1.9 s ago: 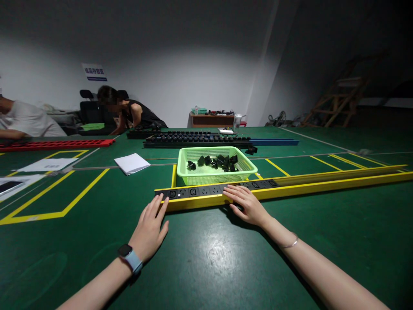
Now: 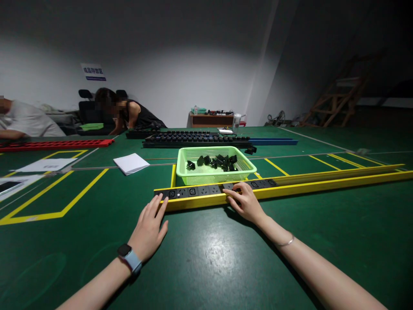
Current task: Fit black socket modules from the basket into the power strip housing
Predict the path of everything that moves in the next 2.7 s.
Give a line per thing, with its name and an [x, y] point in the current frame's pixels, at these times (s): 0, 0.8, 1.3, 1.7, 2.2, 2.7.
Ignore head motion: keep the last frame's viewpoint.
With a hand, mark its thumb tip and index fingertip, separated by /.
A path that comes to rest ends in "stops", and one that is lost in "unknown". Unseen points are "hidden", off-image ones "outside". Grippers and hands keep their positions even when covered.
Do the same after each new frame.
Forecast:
right hand: [231, 198]/[224, 190] [233, 193]/[230, 190] [233, 195]/[229, 188] [224, 210]/[214, 196] [223, 208]/[216, 193] [225, 203]/[220, 192]

